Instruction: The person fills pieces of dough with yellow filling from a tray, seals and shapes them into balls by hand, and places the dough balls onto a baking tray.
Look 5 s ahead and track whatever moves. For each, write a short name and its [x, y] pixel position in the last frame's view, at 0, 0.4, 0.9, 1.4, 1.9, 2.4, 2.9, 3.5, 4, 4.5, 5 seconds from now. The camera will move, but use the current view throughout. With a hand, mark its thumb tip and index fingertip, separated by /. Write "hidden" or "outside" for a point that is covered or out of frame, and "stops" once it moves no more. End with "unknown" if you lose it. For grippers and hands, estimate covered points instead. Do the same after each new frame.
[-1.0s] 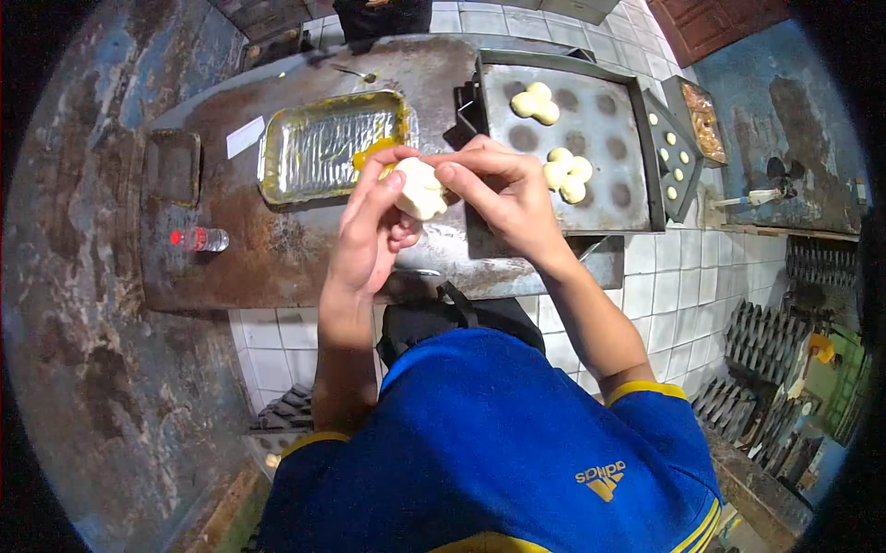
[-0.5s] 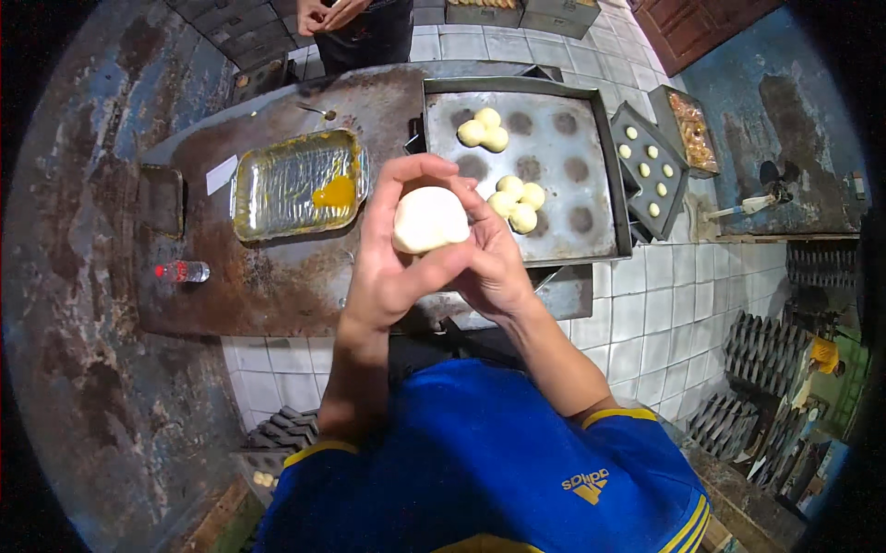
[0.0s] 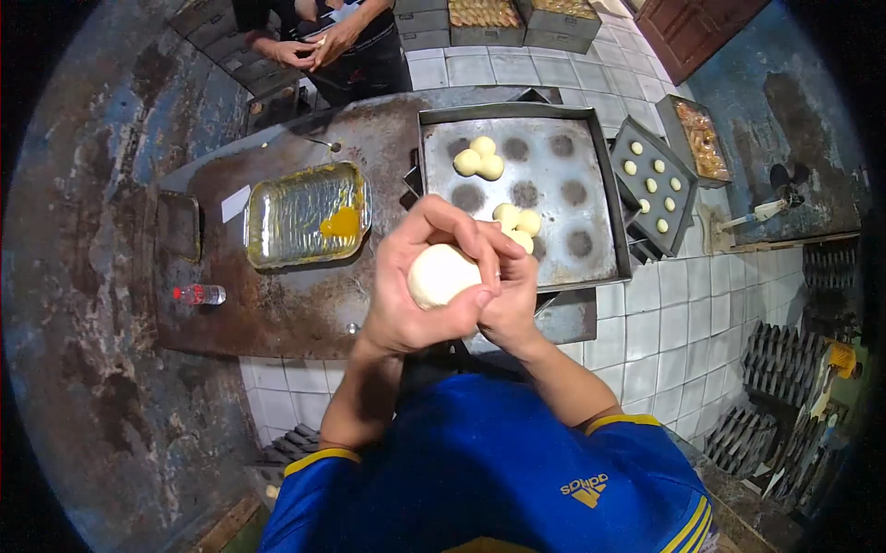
smooth pale dough ball: [443, 276] [450, 303] [467, 258] stops
pale dough piece: [519, 242] [519, 242] [519, 242] [519, 242] [518, 244] [501, 256] [331, 255] [277, 301] [260, 319] [251, 314] [255, 304]
small metal spoon: [354, 329] [354, 329] [354, 329] [354, 329] [354, 329] [354, 329] [354, 329] hidden hidden [321, 237] [324, 246]
left hand: [489, 300]/[476, 248] [525, 301]/[483, 231] [489, 260]/[459, 220] [416, 297]/[383, 259] [497, 249]/[504, 222] [481, 209]/[508, 221] [272, 232]/[323, 226] [296, 301]/[289, 274] [268, 322]/[262, 309] [257, 318]/[249, 302] [259, 312]/[254, 298]
right hand: [442, 292]/[445, 232] [454, 287]/[443, 252] [463, 281]/[458, 238] [459, 276]/[450, 240] [530, 254]/[522, 237] [508, 268]/[498, 249] [321, 236]/[332, 235] [248, 277]/[265, 277] [374, 316]/[368, 304] [344, 245]/[337, 231] [347, 242]/[345, 239]

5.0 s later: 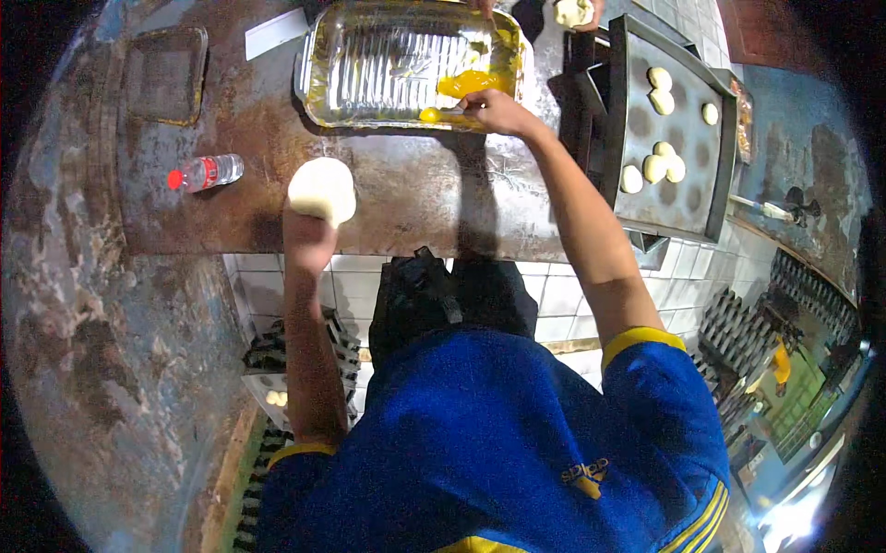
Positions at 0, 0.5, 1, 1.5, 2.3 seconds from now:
pale dough piece: [321, 191] [361, 156] [427, 194] [458, 217] [453, 208]
small metal spoon: [443, 113] [377, 161] [486, 236] stops
left hand: [336, 204]/[322, 182] [392, 165]/[375, 143] [459, 221]/[451, 194] [479, 265]/[483, 205] [475, 226]/[477, 191]
right hand: [467, 114]/[458, 108] [448, 205]/[414, 168] [462, 244]/[471, 177] [493, 227]/[475, 199] [502, 237]/[486, 195]

